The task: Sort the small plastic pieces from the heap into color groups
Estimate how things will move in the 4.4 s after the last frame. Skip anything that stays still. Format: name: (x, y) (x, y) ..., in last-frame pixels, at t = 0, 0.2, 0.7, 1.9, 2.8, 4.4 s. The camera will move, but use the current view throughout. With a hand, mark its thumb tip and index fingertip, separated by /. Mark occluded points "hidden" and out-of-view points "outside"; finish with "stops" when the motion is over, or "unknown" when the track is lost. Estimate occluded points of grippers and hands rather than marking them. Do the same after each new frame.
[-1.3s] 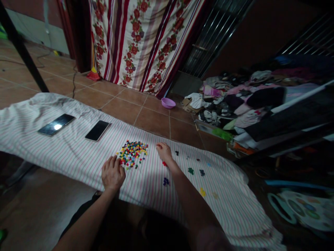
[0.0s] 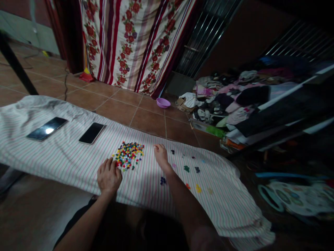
small white plastic piece: (154, 146) (161, 146) (162, 147) hidden hidden hidden
right hand: (156, 148)/(153, 147) (163, 148)/(159, 146) (164, 149)/(160, 147) (148, 147)/(145, 147) (146, 149)/(142, 147) unknown

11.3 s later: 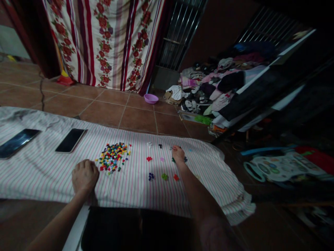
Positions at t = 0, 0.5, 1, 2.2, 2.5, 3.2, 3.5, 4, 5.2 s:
small light gray plastic piece: hidden hidden hidden (130, 146) (138, 147) (165, 146) (171, 148) (172, 148) hidden
right hand: (174, 150)/(171, 146) (164, 144)/(162, 142) (134, 145)/(130, 144) (133, 148)/(130, 147) (138, 149)/(136, 148) (166, 150)/(164, 147) (173, 151)/(171, 149) (173, 151)/(172, 148) (171, 149)/(169, 148)

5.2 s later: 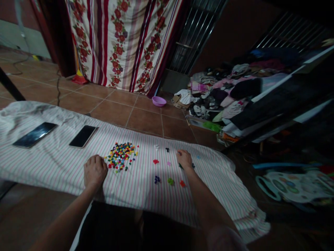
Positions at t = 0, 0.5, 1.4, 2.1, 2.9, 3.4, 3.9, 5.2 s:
small gray plastic piece: hidden hidden hidden hidden (133, 147) (144, 148) (164, 150) (179, 154)
right hand: (179, 154)/(177, 152) (157, 150)/(153, 149) (135, 147)/(132, 148) (134, 147)/(132, 147) (134, 148)/(133, 148) (144, 151)/(142, 150) (165, 154)/(162, 151) (184, 157)/(180, 154)

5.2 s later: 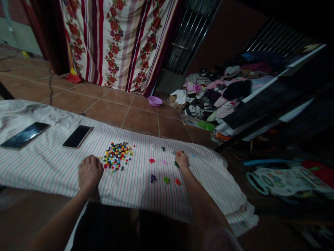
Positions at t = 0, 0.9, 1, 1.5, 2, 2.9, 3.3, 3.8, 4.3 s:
right hand: (179, 155)/(176, 153) (136, 151)/(132, 150) (132, 150)/(128, 149) (129, 149)/(126, 149) (129, 147)/(127, 148) (131, 147)/(127, 147) (128, 149)/(126, 150) stops

